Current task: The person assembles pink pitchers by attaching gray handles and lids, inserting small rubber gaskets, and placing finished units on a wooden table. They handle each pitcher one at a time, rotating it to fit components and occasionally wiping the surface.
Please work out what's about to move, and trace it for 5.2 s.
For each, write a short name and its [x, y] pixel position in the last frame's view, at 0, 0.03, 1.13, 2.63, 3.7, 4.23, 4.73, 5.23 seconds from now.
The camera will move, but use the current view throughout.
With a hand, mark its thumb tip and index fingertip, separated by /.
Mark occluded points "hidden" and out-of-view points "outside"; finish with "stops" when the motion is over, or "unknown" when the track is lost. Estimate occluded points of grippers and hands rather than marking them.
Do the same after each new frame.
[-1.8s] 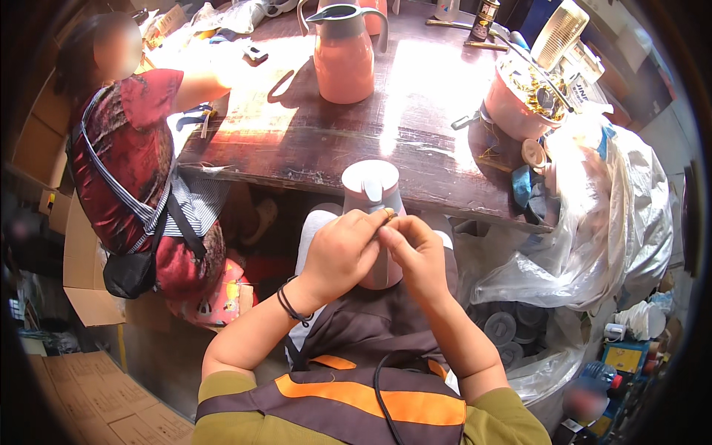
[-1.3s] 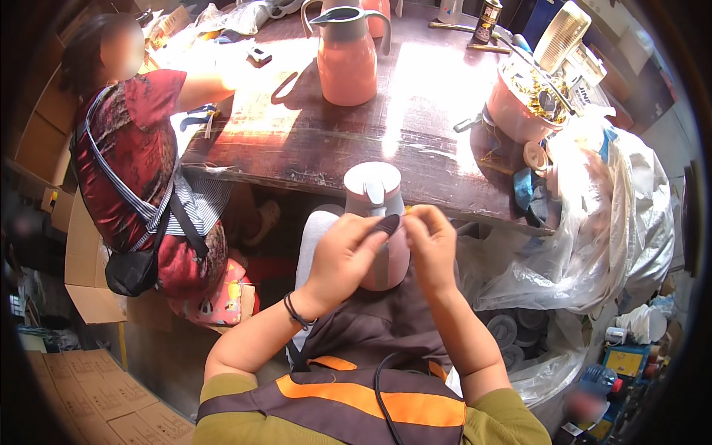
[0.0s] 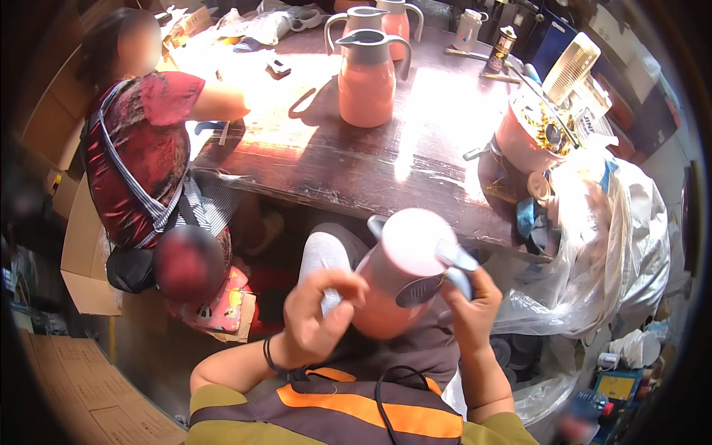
pink pitcher with gray handle: [400, 278] [400, 269] [289, 65] stops
pink pitcher with gray handle: [366, 82] [366, 82] [366, 82] [381, 254] [378, 268] [388, 281] [401, 273] [395, 267]
round gray base cap: hidden hidden hidden hidden [497, 326] [459, 262] [474, 268] [459, 266]
left hand: [363, 298]/[370, 281] [362, 320]/[371, 301] [268, 222]/[268, 212] [357, 209]/[345, 211] [314, 239]/[332, 242] [314, 272]/[330, 270] [324, 262]/[343, 259] [360, 294]/[353, 270]
right hand: [436, 278]/[443, 261] [444, 276]/[451, 257] [239, 438]/[229, 421] [433, 373]/[436, 373] [504, 323]/[509, 321] [466, 278]/[464, 263] [480, 296]/[473, 271] [471, 254]/[446, 252]

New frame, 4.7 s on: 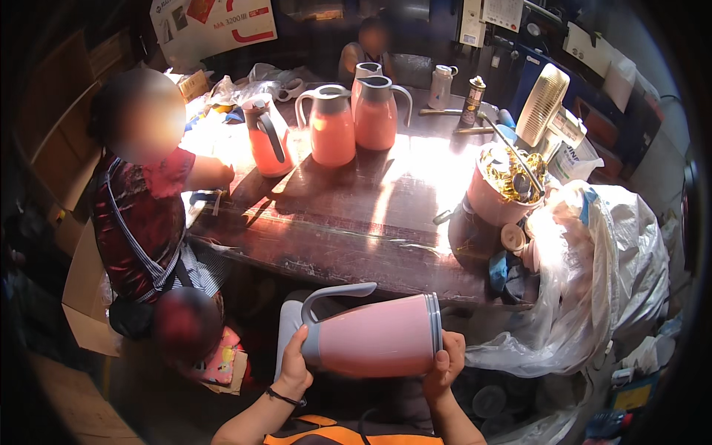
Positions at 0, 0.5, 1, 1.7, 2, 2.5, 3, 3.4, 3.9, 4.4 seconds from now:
pink pitcher with gray handle: [370, 337] [364, 332] [360, 336] [316, 368] [344, 345] [370, 343] [373, 349] [351, 345] [342, 368] [329, 356]
pink lid with gray lever: hidden hidden hidden hidden hidden hidden [419, 331] [404, 349] [410, 341] [394, 343]
left hand: [301, 328]/[319, 325] [324, 357]/[320, 337] [311, 376]/[298, 304] [330, 298]/[342, 294] [303, 319]/[300, 316] [347, 344]/[337, 342] [379, 362]/[373, 352] [365, 367]/[360, 358] [382, 399]/[388, 380] [355, 340]/[367, 325]
right hand: [440, 355]/[437, 332] [441, 315]/[417, 315] [433, 319]/[408, 316] [325, 354]/[308, 360] [540, 297]/[535, 299] [563, 283]/[574, 280] [428, 335]/[433, 302] [389, 372]/[401, 319] [401, 347]/[410, 321] [382, 377]/[385, 352]

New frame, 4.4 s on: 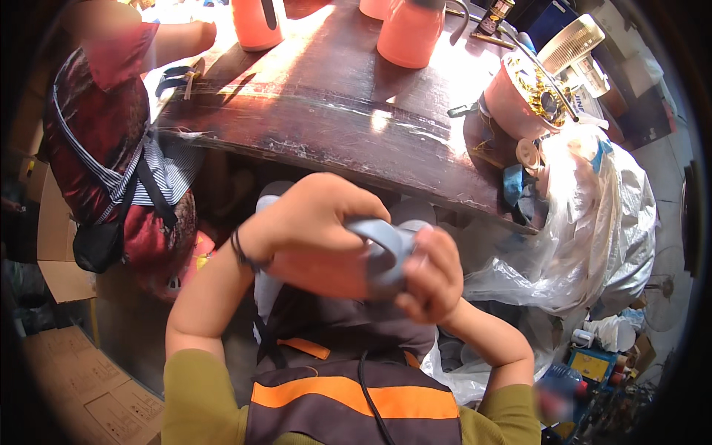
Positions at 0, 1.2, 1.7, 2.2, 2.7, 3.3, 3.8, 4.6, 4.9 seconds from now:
pink pitcher with gray handle: [330, 265] [312, 329] [314, 253] [311, 304] [362, 241] [368, 208] stops
pink lid with gray lever: [418, 250] [414, 357] [401, 252] [406, 322] [410, 190] [371, 167] [377, 169] stops
left hand: [367, 243]/[382, 223] [363, 276]/[379, 273] [339, 233]/[345, 207] [353, 259]/[359, 244] [361, 240]/[347, 238] [356, 237]/[350, 236] [345, 229]/[359, 234] [311, 218]/[328, 220] [308, 225]/[320, 233]
right hand: [399, 294]/[407, 261] [390, 375]/[374, 366] [401, 263]/[396, 204] [388, 366]/[370, 314] [441, 183]/[448, 160] [488, 142]/[497, 147] [377, 242]/[378, 238] [375, 250]/[372, 244] [372, 250]/[369, 248]

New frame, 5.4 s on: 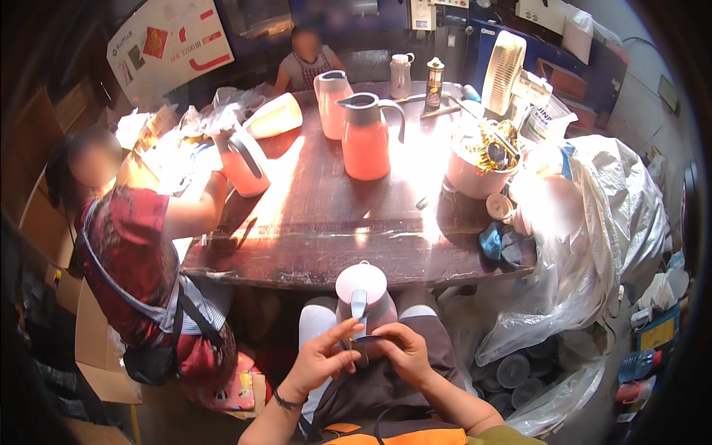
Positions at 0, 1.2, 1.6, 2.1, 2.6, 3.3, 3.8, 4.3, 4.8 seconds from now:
pink pitcher with gray handle: [365, 308] [367, 310] [367, 373] [319, 314] [254, 215] [232, 188] stops
pink pitcher with gray handle: [365, 140] [365, 140] [365, 140] [365, 140] [365, 140] [359, 194] [363, 371] [375, 371] [378, 365]
pink lid with gray lever: [362, 284] [361, 281] [352, 333] [304, 287] [229, 180] [207, 156] stops
round black tag with gold string: [370, 346] [320, 296] [336, 320] hidden hidden hidden hidden hidden hidden
left hand: [355, 356]/[355, 320] [324, 299]/[315, 290] [338, 320]/[335, 311] [266, 312]/[254, 293] [300, 260]/[295, 248] [282, 249]/[278, 244] [372, 339]/[346, 328] [384, 341]/[363, 332] [387, 337]/[362, 329]
right hand: [379, 343]/[376, 335] [357, 341]/[354, 333] [409, 351]/[413, 335] [360, 311]/[366, 284] [359, 240]/[367, 214] [404, 186]/[404, 191] [388, 355]/[391, 352] [474, 413]/[476, 412] [467, 413]/[470, 407]

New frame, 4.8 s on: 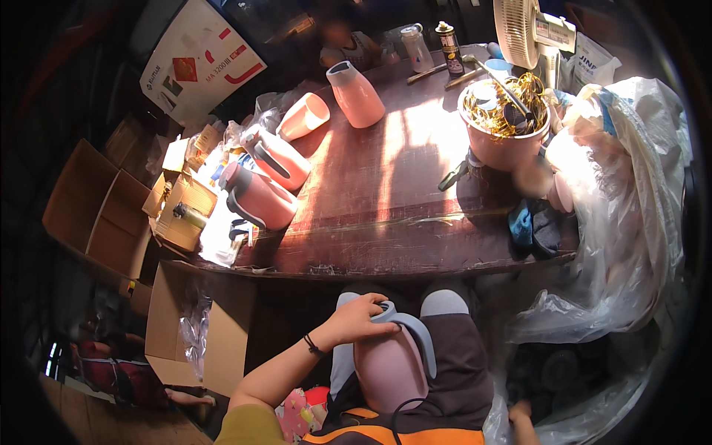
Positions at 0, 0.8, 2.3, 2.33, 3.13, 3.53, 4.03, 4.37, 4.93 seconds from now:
pink pitcher with gray handle: [389, 358] [347, 335] [352, 300] [352, 299] [350, 305] [346, 339] [350, 314] [350, 334] [374, 305]
round gray base cap: hidden [465, 346] [437, 264] [439, 265] [452, 292] [434, 316] [413, 340] hidden hidden
left hand: [395, 331]/[378, 321] [290, 318]/[304, 312] [301, 330]/[301, 308] [301, 336]/[299, 311] [279, 332]/[293, 301] [265, 323]/[256, 296] [303, 311]/[306, 311] [273, 310]/[275, 302] [351, 333]/[361, 331]
right hand: [510, 408]/[516, 401] [463, 367]/[473, 346] [452, 290]/[430, 284] [455, 291]/[431, 286] [451, 314]/[434, 304] [433, 301]/[404, 307] [392, 361]/[413, 320] [414, 333]/[406, 342] [473, 195]/[479, 187]

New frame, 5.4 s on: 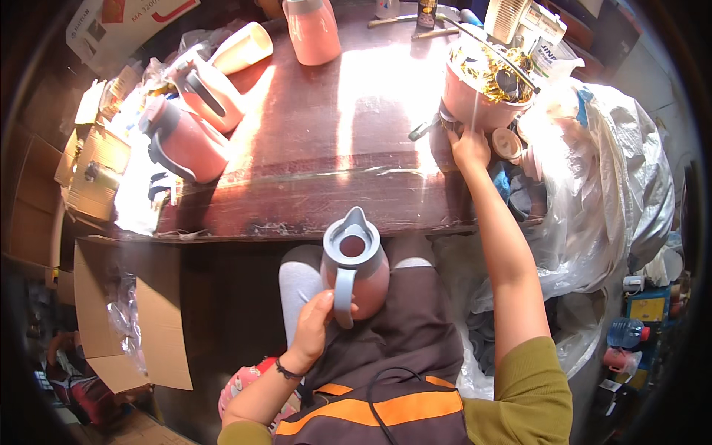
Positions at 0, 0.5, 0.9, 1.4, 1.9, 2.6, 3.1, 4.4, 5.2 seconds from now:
pink pitcher with gray handle: [356, 269] [351, 271] [351, 271] [351, 271] [351, 271] [351, 271] [351, 271] [347, 302] [374, 309]
round black tag with gold string: hidden [382, 278] [390, 342] [405, 312] [375, 286] [343, 290] [343, 295] hidden hidden
left hand: [323, 296]/[346, 297] [390, 306]/[403, 292] [382, 346]/[386, 347] [330, 307]/[333, 301] [335, 289]/[341, 284] [334, 306]/[333, 286] [329, 299]/[327, 287] [353, 339]/[359, 316] [359, 323]/[350, 321]
right hand: [455, 134]/[464, 135] [404, 313]/[408, 307] [382, 350]/[373, 328] [395, 310]/[393, 302] [368, 286]/[364, 276] [351, 298]/[350, 281] [365, 292]/[367, 291] [361, 338]/[356, 313] [554, 256]/[567, 240]

